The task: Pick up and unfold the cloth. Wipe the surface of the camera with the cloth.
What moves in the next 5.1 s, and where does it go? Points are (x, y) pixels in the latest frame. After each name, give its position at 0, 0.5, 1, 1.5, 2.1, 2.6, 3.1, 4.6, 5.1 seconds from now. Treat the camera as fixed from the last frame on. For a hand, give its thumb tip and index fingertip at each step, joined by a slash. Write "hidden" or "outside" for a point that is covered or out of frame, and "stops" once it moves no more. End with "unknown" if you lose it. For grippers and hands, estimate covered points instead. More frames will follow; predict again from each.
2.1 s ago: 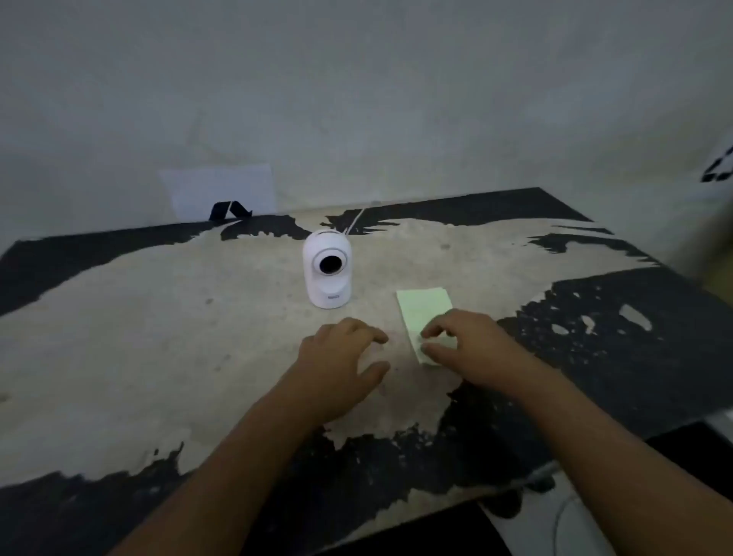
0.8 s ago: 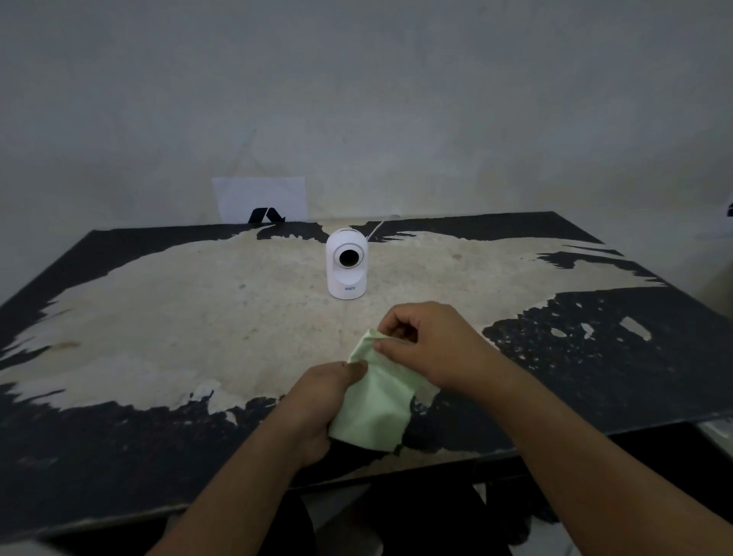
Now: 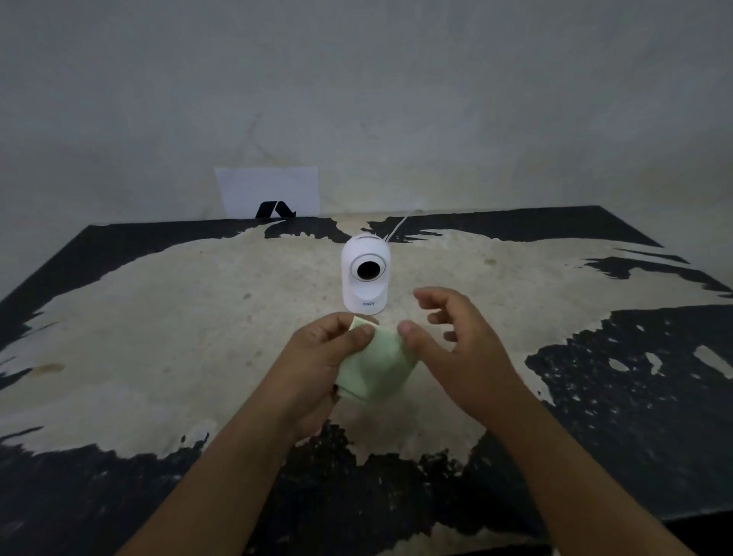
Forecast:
light green cloth: (376, 361) (415, 287) (392, 294) (392, 267) (389, 264) (391, 283) (392, 313) (342, 258) (355, 250)
left hand: (371, 329)/(382, 330) (347, 281)/(333, 265) (377, 299)/(346, 262) (377, 296)/(347, 260) (376, 296)/(345, 259) (376, 297)/(347, 259) (354, 307)/(338, 260) (359, 274)/(350, 242) (353, 265)/(353, 231)
right hand: (394, 333)/(402, 299) (418, 275)/(425, 284) (395, 279)/(381, 279) (375, 258)/(380, 248) (381, 255)/(382, 242) (370, 268)/(369, 261) (406, 301)/(385, 297) (382, 252)/(381, 248) (368, 247)/(373, 236)

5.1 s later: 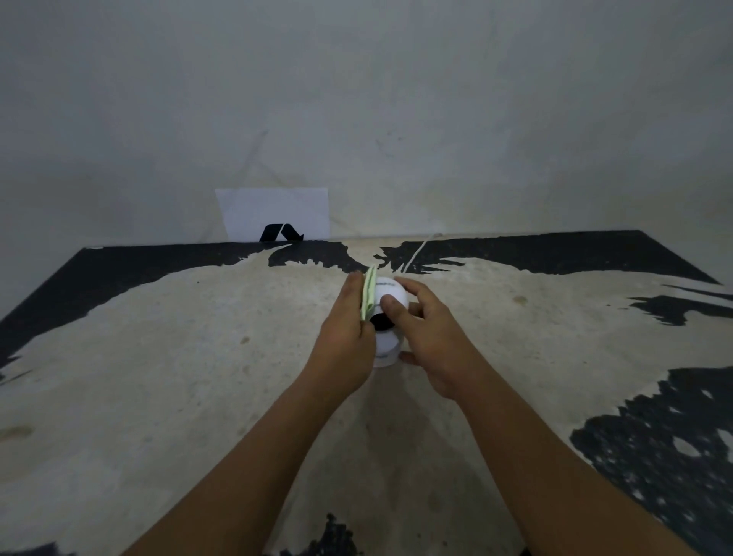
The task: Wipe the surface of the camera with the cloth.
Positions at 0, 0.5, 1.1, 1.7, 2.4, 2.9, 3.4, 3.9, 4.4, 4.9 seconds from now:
light green cloth: (368, 295) (375, 295) (352, 364) (413, 270) (377, 283) (357, 297) (372, 294) (414, 330) (384, 359) (370, 346)
left hand: (365, 316)/(365, 274) (378, 317)/(366, 269) (335, 357)/(363, 338) (339, 321)/(333, 290) (387, 348)/(350, 302) (385, 345)/(357, 304) (388, 343)/(359, 303) (388, 355)/(353, 305) (376, 367)/(369, 343) (361, 327)/(356, 325)
right hand: (383, 296)/(388, 279) (381, 296)/(389, 280) (388, 303)/(411, 279) (420, 262)/(426, 267) (348, 289)/(360, 273) (329, 278)/(346, 300) (357, 295)/(361, 273) (395, 338)/(400, 334) (384, 358)/(376, 352) (397, 277)/(386, 273)

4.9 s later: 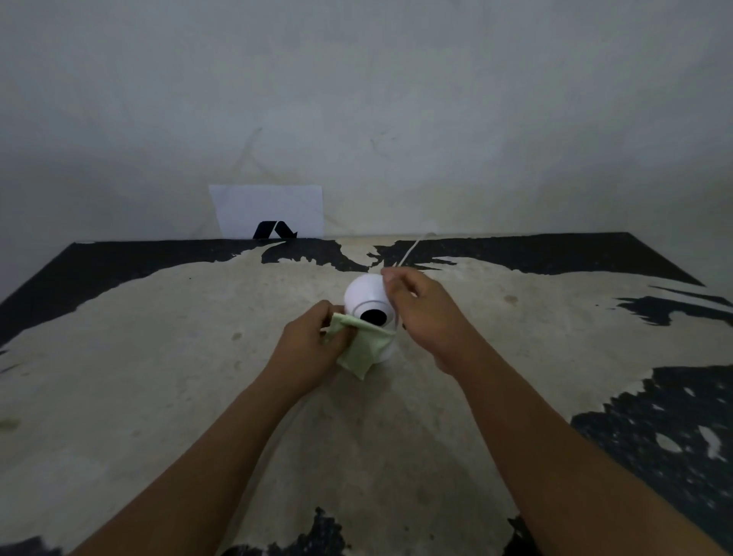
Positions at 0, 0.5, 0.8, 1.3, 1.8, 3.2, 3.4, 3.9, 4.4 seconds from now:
light green cloth: (362, 343) (388, 351) (372, 361) (398, 352) (364, 341) (391, 356) (377, 349) (345, 364) (375, 368)
left hand: (353, 324)/(348, 322) (388, 330)/(346, 311) (372, 341)/(344, 310) (394, 327)/(349, 304) (352, 325)/(345, 310) (337, 305)/(350, 295) (352, 280)/(369, 272) (360, 283)/(369, 282) (362, 287)/(366, 283)
right hand: (389, 274)/(378, 270) (385, 275)/(378, 277) (385, 276)/(379, 277) (384, 276)/(379, 279) (384, 276)/(380, 278) (405, 355)/(402, 356) (385, 347)/(404, 341) (353, 343)/(395, 297) (374, 343)/(392, 294)

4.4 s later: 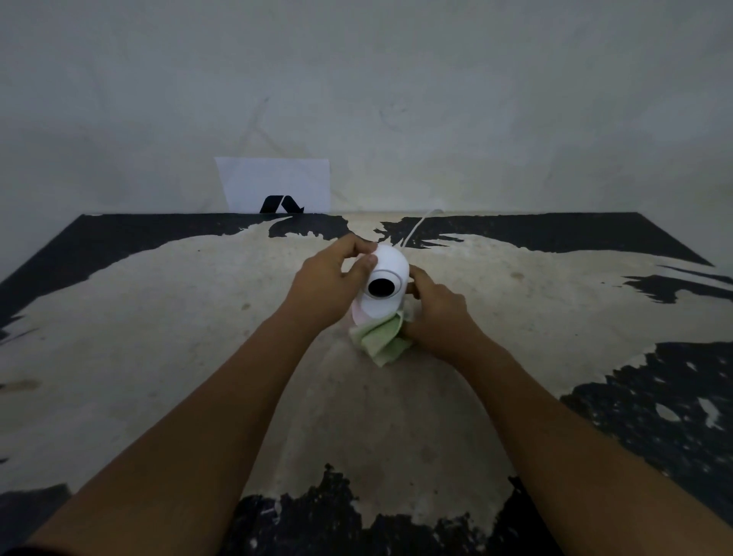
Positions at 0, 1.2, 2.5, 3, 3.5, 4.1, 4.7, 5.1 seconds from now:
light green cloth: (381, 338) (352, 329) (376, 300) (398, 284) (369, 306) (388, 295) (403, 306) (381, 292)
left hand: (371, 256)/(375, 254) (372, 257)/(375, 251) (355, 284)/(357, 278) (399, 283)/(367, 245) (371, 295)/(371, 247) (387, 274)/(369, 245) (402, 292)/(367, 251) (366, 278)/(364, 262)
right hand: (382, 314)/(400, 267) (355, 310)/(403, 274) (404, 248)/(399, 240) (396, 247)/(384, 244) (399, 249)/(386, 246) stops

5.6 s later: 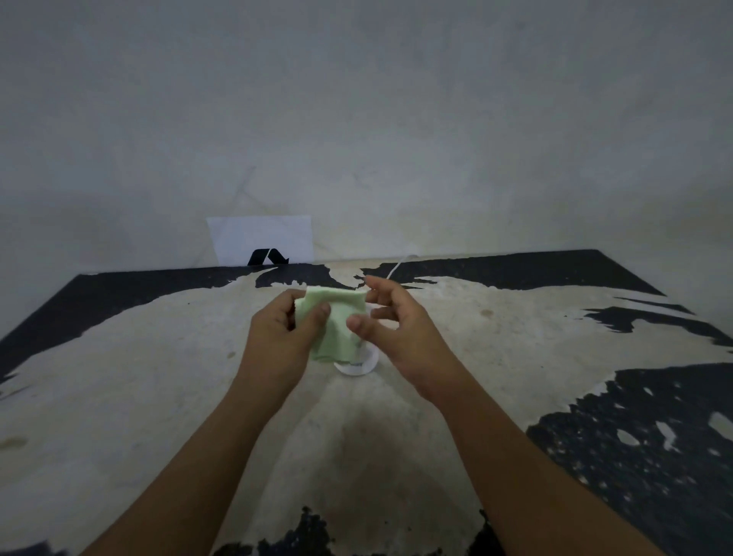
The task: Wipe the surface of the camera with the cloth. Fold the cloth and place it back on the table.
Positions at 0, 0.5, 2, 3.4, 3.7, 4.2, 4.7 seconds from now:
light green cloth: (333, 323) (365, 273) (346, 292) (380, 391) (418, 385) (492, 415) (457, 408)
left hand: (325, 304)/(330, 301) (338, 295)/(331, 274) (350, 272)/(349, 296) (358, 378)/(384, 376) (446, 422)/(437, 376) (451, 430)/(463, 436) (338, 415)/(334, 395)
right hand: (350, 314)/(356, 289) (365, 278)/(372, 282) (364, 297)/(386, 284) (370, 397)/(378, 371) (437, 374)/(420, 368) (516, 355)/(498, 358) (432, 350)/(419, 345)

